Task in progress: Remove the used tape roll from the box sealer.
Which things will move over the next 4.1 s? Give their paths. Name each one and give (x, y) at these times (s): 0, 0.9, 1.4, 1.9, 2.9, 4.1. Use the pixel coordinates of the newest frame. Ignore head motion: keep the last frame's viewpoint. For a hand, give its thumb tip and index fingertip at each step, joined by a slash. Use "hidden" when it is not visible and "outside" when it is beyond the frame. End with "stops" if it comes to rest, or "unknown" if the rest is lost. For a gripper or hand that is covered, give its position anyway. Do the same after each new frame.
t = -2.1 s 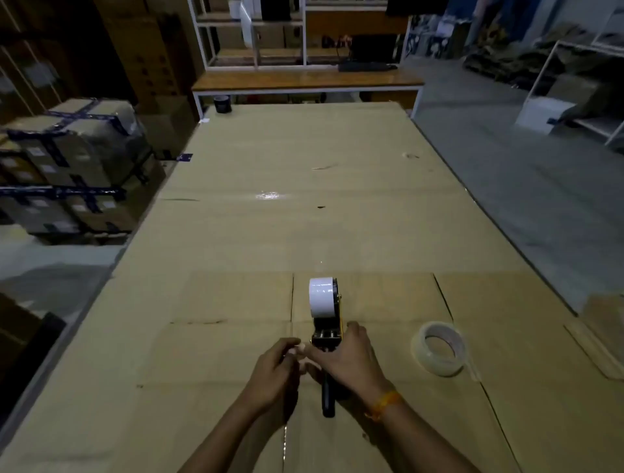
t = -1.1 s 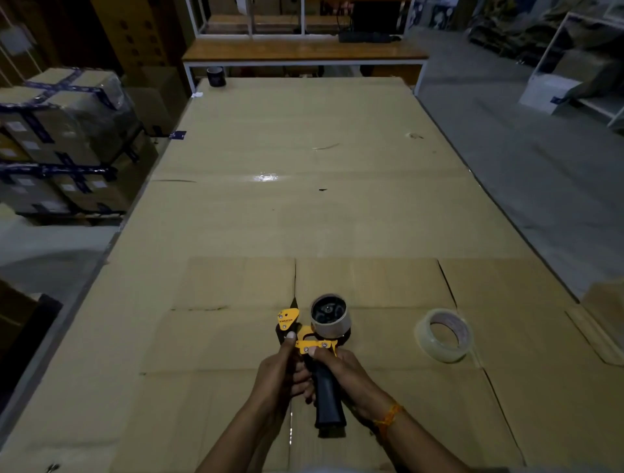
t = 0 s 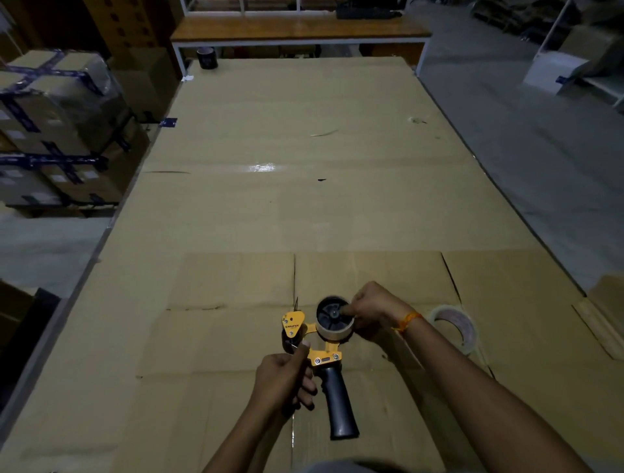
left hand: (306, 342)/(310, 378) (307, 342)/(312, 374) (307, 340)/(312, 369) (306, 341)/(307, 366) (306, 343)/(313, 366) (308, 344)/(314, 367)
right hand: (340, 316)/(351, 319) (342, 315)/(355, 308) (342, 312)/(354, 310) (337, 306)/(335, 301) (333, 314)/(322, 311) (352, 329)/(350, 335)

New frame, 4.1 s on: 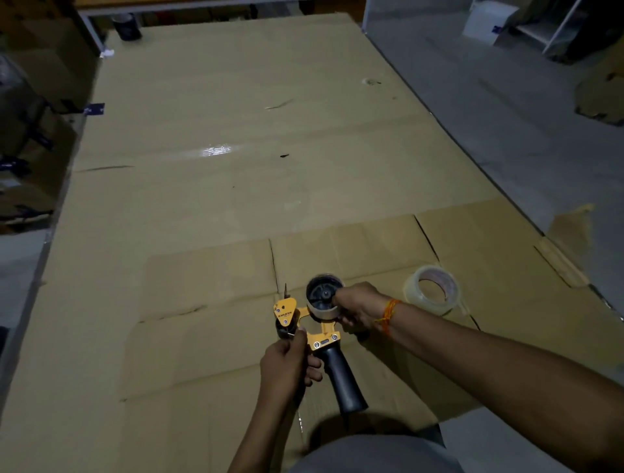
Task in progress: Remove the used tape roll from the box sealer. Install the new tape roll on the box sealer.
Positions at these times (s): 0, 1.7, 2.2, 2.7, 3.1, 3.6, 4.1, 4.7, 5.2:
used-up tape roll core: (325, 296) (326, 295) (326, 296) (324, 296) (320, 296) (335, 273) (331, 272) (385, 289) (383, 291)
left hand: (301, 330)/(311, 351) (321, 313)/(336, 318) (321, 314)/(331, 320) (339, 304)/(337, 320) (320, 301)/(322, 318) (321, 287)/(327, 299) (314, 277)/(316, 290) (366, 311)/(363, 327) (364, 326)/(361, 335)
right hand: (341, 307)/(341, 312) (345, 310)/(345, 293) (329, 325)/(321, 284) (326, 313)/(317, 285) (326, 318)/(315, 284) (329, 297)/(326, 309) (338, 309)/(344, 237) (375, 309)/(382, 280) (417, 322)/(430, 252)

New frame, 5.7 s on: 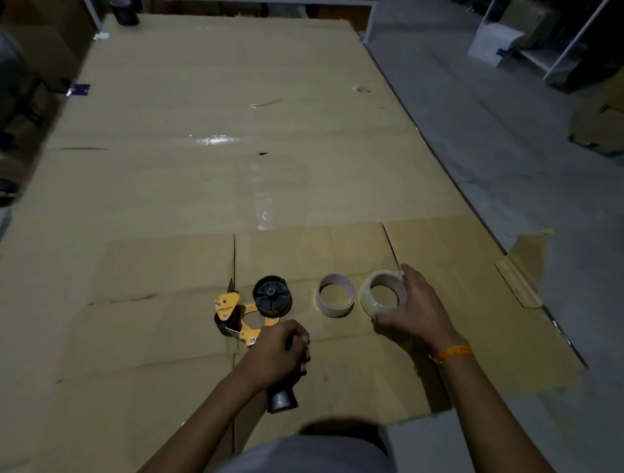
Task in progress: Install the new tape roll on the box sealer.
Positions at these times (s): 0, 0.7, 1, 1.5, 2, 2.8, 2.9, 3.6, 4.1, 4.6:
yellow and black tape dispenser gun: (257, 334) (259, 334) (259, 336) (259, 335) (260, 334) (260, 336) (260, 335) (257, 347) (259, 335) (257, 336)
full clear tape roll: (384, 295) (273, 278) (266, 290) (269, 291) (274, 295) (274, 297) stops
left hand: (297, 335)/(304, 342) (273, 350)/(280, 358) (261, 356)/(270, 361) (272, 364)/(272, 361) (273, 366)/(274, 364) (293, 385)/(263, 396) (293, 387)/(259, 400) (285, 387)/(273, 403) (287, 387)/(267, 397) (284, 387)/(265, 398)
right hand: (369, 320)/(401, 266) (258, 308)/(286, 250) (254, 319)/(278, 263) (256, 316)/(283, 267) (259, 318)/(288, 279) (284, 328)/(272, 310) (289, 324)/(277, 306) (245, 356)/(231, 339) (288, 327)/(280, 310) (287, 302)/(279, 292)

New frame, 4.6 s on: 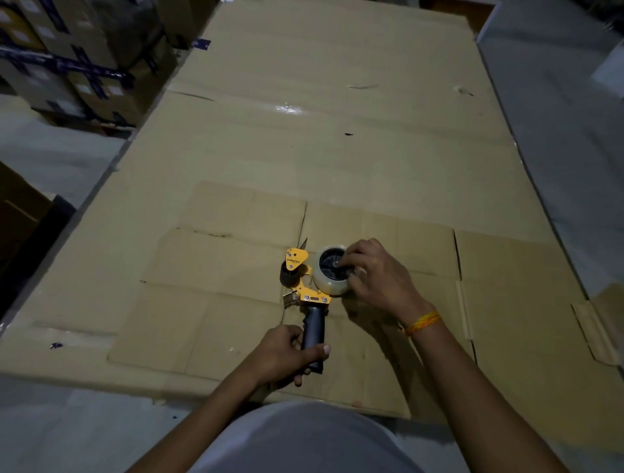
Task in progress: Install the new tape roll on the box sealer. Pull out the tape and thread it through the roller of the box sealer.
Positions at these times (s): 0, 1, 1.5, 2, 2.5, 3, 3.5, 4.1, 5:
yellow and black tape dispenser gun: (312, 295) (311, 295) (313, 297) (316, 289) (325, 292) (334, 279) (339, 284) (334, 297) (338, 289)
full clear tape roll: (335, 269) (332, 277) (333, 279) (337, 275) (346, 279) (344, 272) (345, 273) (343, 284) (345, 280)
left hand: (328, 347)/(307, 351) (328, 346)/(303, 352) (325, 322)/(305, 344) (325, 311)/(311, 330) (334, 320)/(313, 334) (339, 307)/(326, 300) (343, 313)/(328, 308) (344, 321)/(328, 329) (352, 320)/(332, 310)
right hand: (347, 273)/(342, 262) (308, 278)/(307, 272) (306, 271)/(308, 266) (306, 273)/(309, 272) (293, 258)/(289, 252) (334, 213)/(340, 214) (354, 218)/(358, 227) (346, 232)/(347, 243) (352, 216)/(352, 226)

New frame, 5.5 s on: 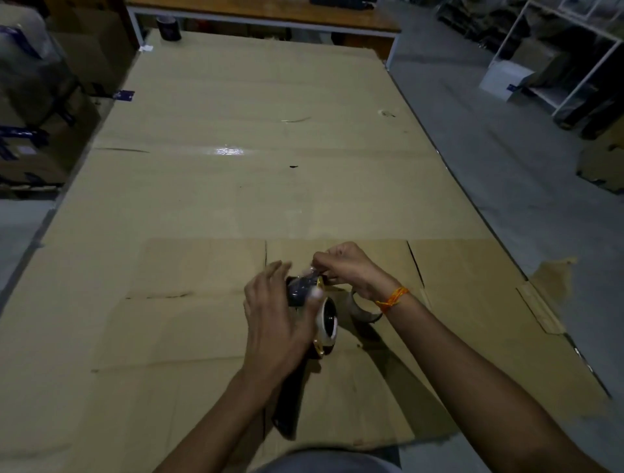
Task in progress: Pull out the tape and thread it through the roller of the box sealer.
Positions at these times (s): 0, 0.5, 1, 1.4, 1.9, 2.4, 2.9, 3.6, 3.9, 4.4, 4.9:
yellow and black tape dispenser gun: (307, 336) (276, 318) (292, 321) (303, 327) (300, 327) (302, 324) (295, 329) (295, 329) (292, 329) (292, 328) (287, 318)
full clear tape roll: (323, 323) (310, 317) (295, 305) (301, 313) (299, 307) (301, 306) (294, 308) (295, 306) (292, 306) (292, 305) (296, 300)
left hand: (315, 291)/(292, 266) (248, 265)/(252, 320) (306, 352)/(296, 361) (303, 328)/(301, 362) (317, 357)/(309, 366) (300, 316)/(317, 357) (291, 306)/(304, 367) (291, 306)/(312, 360) (287, 305)/(304, 358) (289, 305)/(302, 359) (271, 299)/(291, 352)
right hand: (311, 261)/(312, 270) (317, 262)/(320, 277) (309, 248)/(309, 255) (311, 255)/(311, 261) (302, 250)/(305, 255) (303, 250)/(308, 254) (296, 254)/(301, 257) (301, 264)/(301, 262) (296, 267)/(290, 260) (299, 267)/(288, 254) (320, 254)/(318, 266)

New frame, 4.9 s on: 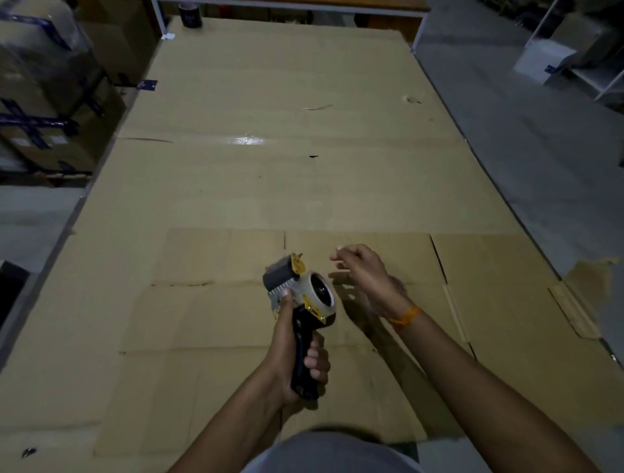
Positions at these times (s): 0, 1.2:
full clear tape roll: (315, 294) (333, 275)
left hand: (290, 292)/(309, 346) (328, 316)/(329, 344)
right hand: (340, 247)/(337, 259) (322, 289)/(320, 302)

